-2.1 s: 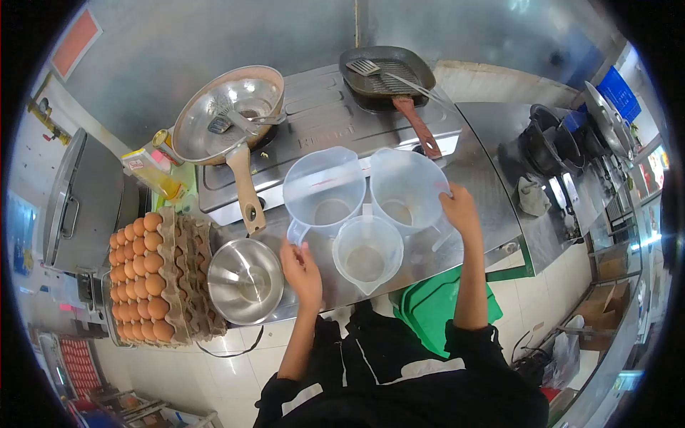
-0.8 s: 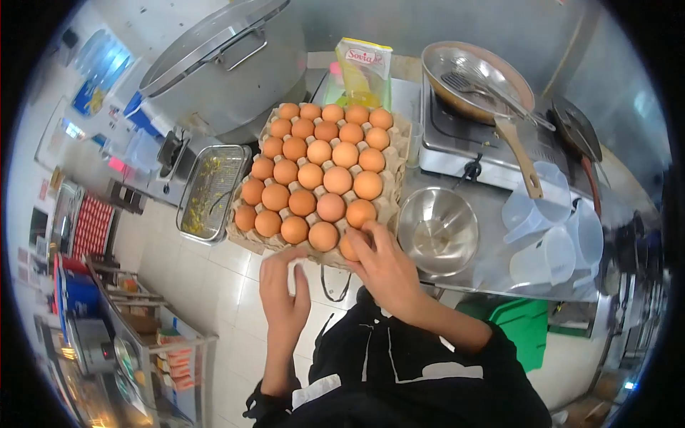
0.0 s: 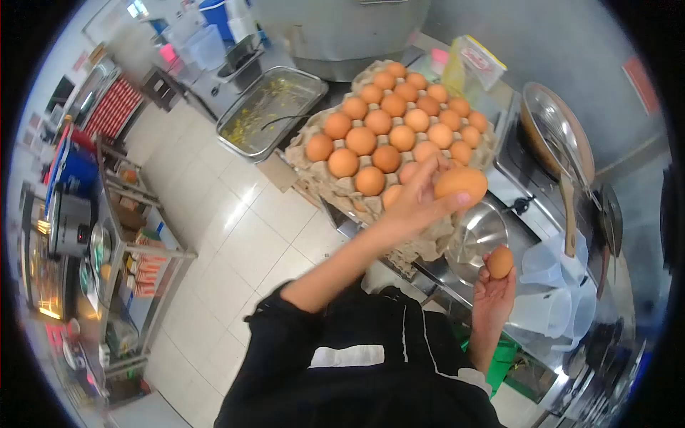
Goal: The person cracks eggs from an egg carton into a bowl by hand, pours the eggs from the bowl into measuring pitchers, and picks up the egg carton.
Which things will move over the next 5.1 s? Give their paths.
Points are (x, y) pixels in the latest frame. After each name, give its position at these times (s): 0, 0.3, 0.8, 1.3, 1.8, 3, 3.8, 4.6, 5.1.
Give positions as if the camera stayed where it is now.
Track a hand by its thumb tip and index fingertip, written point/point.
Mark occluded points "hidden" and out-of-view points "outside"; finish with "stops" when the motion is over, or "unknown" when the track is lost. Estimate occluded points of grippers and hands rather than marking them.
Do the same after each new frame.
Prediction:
brown egg: (499, 262) (494, 224) (548, 240) (530, 248) (498, 248) (449, 205) (439, 197) stops
brown egg: (460, 186) (440, 189) (510, 230) (498, 230) (478, 240) (397, 251) (492, 247) (476, 238) (477, 241)
brown egg: (454, 173) (454, 173) (454, 173) (454, 173) (454, 173) (454, 173) (532, 239) (490, 242) (485, 246)
left hand: (466, 205)/(464, 177) (441, 183)/(448, 174) (512, 217)/(519, 222) (510, 233)/(504, 218) (495, 251)/(491, 240) (435, 254)/(412, 224) (489, 237)/(498, 242) (493, 250)/(489, 239) (490, 250)/(488, 236)
right hand: (516, 266)/(502, 250) (515, 230)/(504, 210) (539, 251)/(560, 230) (543, 250)/(535, 240) (497, 252)/(500, 238) (457, 221)/(474, 189) (528, 252)/(544, 236) (500, 251)/(499, 238) (496, 263)/(502, 241)

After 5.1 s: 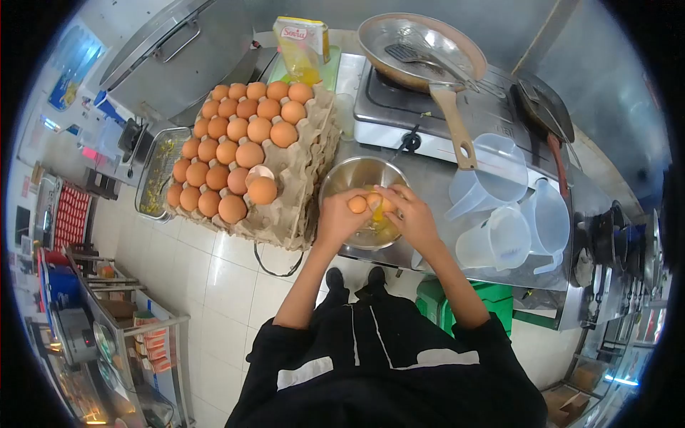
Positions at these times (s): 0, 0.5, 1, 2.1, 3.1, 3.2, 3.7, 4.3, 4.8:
brown egg: (358, 203) (270, 253) (284, 244) (359, 204) (357, 200) (357, 202) (311, 221) (255, 229) (345, 199)
brown egg: (380, 202) (277, 158) stops
brown egg: (284, 134) (284, 134) (294, 113) (383, 200) (382, 197) (380, 199) (329, 150) (284, 132) (284, 132)
brown egg: (293, 112) (293, 112) (293, 112) (293, 112) (293, 112) (293, 112) (293, 112) (295, 111) (379, 162)
left hand: (370, 206)/(365, 193) (291, 239)/(270, 221) (266, 247)/(282, 223) (378, 207)/(373, 196) (373, 206)/(370, 191) (371, 207)/(369, 191) (337, 209)/(305, 177) (235, 241)/(248, 210) (327, 196)/(345, 189)
right hand: (388, 216)/(382, 191) (289, 137)/(275, 112) (304, 133)/(289, 115) (382, 209)/(378, 193) (384, 208)/(379, 190) (391, 213)/(379, 192) (323, 169)/(327, 133) (310, 114)/(281, 109) (370, 176)/(381, 149)

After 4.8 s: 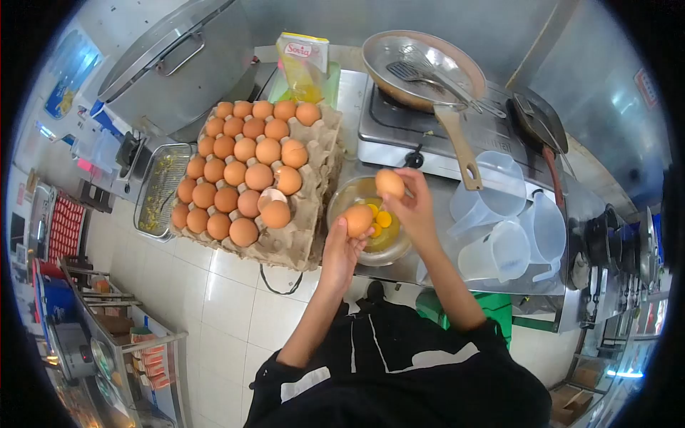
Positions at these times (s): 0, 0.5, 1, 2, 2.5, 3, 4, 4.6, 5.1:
brown egg: (356, 220) (365, 219) (363, 214) (356, 254) (357, 218) (367, 216) (383, 204) (306, 114) (306, 113)
brown egg: (390, 184) (399, 212) (392, 211) (273, 239) stops
brown egg: (307, 113) (307, 113) (307, 113) (307, 113) (341, 116) (391, 204) (399, 201) (382, 186) (365, 171)
left hand: (340, 218)/(355, 211) (364, 208)/(364, 201) (382, 218)/(380, 203) (346, 250)/(351, 239) (344, 214)/(355, 211) (360, 208)/(366, 205) (381, 215)/(386, 190) (239, 240)/(218, 207) (239, 250)/(246, 225)
right hand: (381, 199)/(391, 171) (406, 209)/(405, 203) (396, 223)/(391, 200) (290, 123)/(295, 108) (347, 115)/(343, 109) (388, 214)/(399, 190) (402, 214)/(396, 191) (302, 121)/(307, 98) (352, 153)/(345, 148)

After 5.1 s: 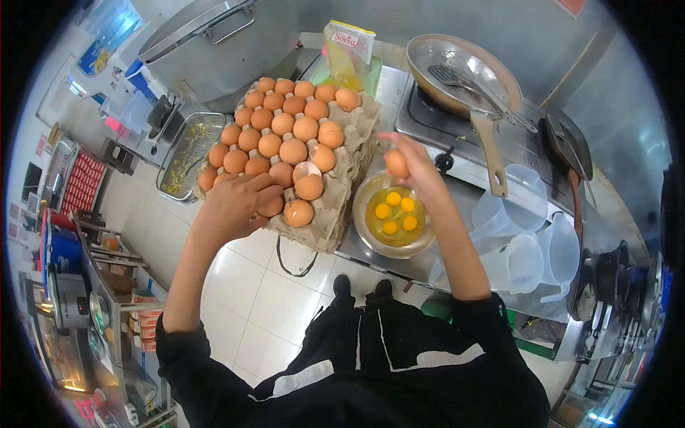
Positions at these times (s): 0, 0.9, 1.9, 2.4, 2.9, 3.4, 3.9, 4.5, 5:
brown egg: (397, 163) (419, 204) (406, 209) (404, 209) (415, 203) (409, 207) (409, 208) (343, 111) (341, 113)
brown egg: (271, 204) (394, 205) (385, 214) (379, 211) (392, 213) (388, 210) (393, 214) (374, 219) (386, 214)
pinkish brown egg: (281, 174) (281, 174) (281, 174) (281, 174) (281, 174) (281, 174) (281, 174) (281, 174) (352, 177)
left hand: (263, 218)/(275, 194) (389, 198)/(398, 199) (408, 220)/(402, 204) (398, 212)/(395, 202) (387, 201)/(402, 203) (410, 215)/(404, 204) (402, 214)/(403, 194) (385, 210)/(382, 202) (384, 217)/(378, 201)
right hand: (389, 142)/(381, 136) (414, 215)/(428, 190) (408, 219)/(407, 198) (413, 215)/(410, 199) (412, 215)/(423, 199) (415, 212)/(415, 201) (419, 220)/(416, 198) (336, 114)/(345, 85) (272, 181)/(272, 165)

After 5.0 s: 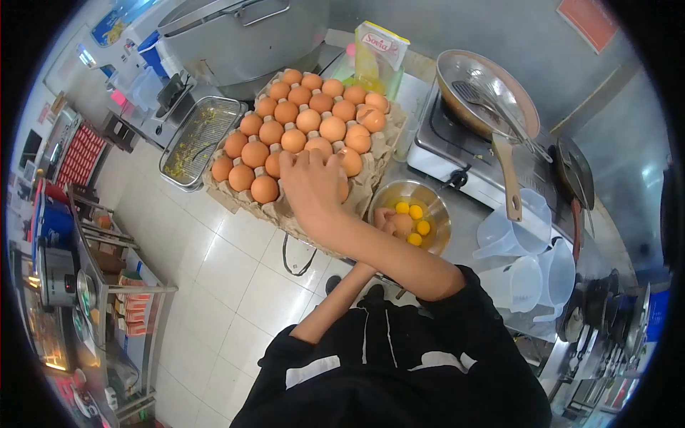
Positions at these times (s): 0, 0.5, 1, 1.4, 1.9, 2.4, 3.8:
brown egg: (400, 225) (413, 216) (415, 216) (413, 218) (411, 223) stops
pinkish brown egg: (378, 186) (448, 200) (444, 228) (436, 220) (426, 220) stops
left hand: (400, 228)/(395, 211) (402, 205)/(414, 207) (412, 209)/(415, 200) (426, 220)/(425, 204) (426, 228)/(424, 213) (424, 229)/(422, 209) (422, 228)/(421, 217)
right hand: (294, 180)/(297, 163) (438, 211)/(456, 191) (455, 221)/(450, 212) (447, 212)/(437, 210) (422, 226)/(426, 211) (425, 234)/(427, 212) (436, 245)/(431, 219)

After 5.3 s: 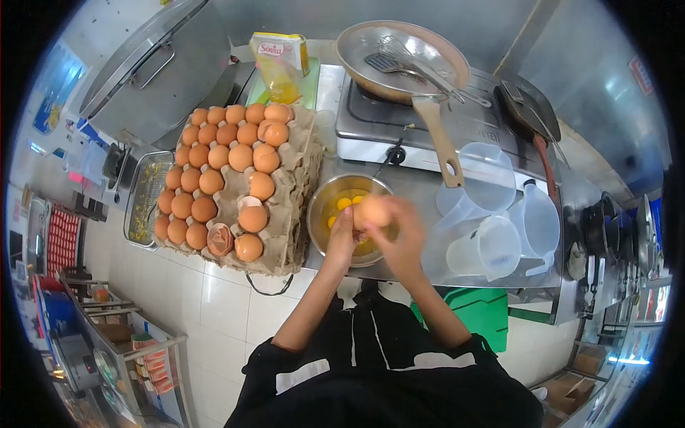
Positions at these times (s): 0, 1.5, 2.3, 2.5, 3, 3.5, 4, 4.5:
brown egg: hidden (325, 231) (337, 219) (349, 213) (352, 218) (342, 217) (329, 229) (332, 228)
brown egg: (374, 211) (314, 189) (223, 207) stops
light brown egg: (241, 157) (241, 157) (285, 142) (375, 186) (377, 214) (366, 212) (289, 168) (236, 181)
left hand: (346, 208)/(362, 208) (341, 225)/(326, 208) (323, 213)/(328, 211) (335, 204)/(343, 206) (371, 218)/(370, 209) (361, 222)/(357, 204) (344, 220)/(333, 205) (321, 224)/(328, 213)
right hand: (379, 216)/(396, 197) (307, 214)/(308, 170) (287, 161)/(284, 122) (365, 204)/(380, 179) (390, 206)/(382, 204) (374, 230)/(366, 203) (284, 196)/(287, 151) (244, 135)/(240, 122)

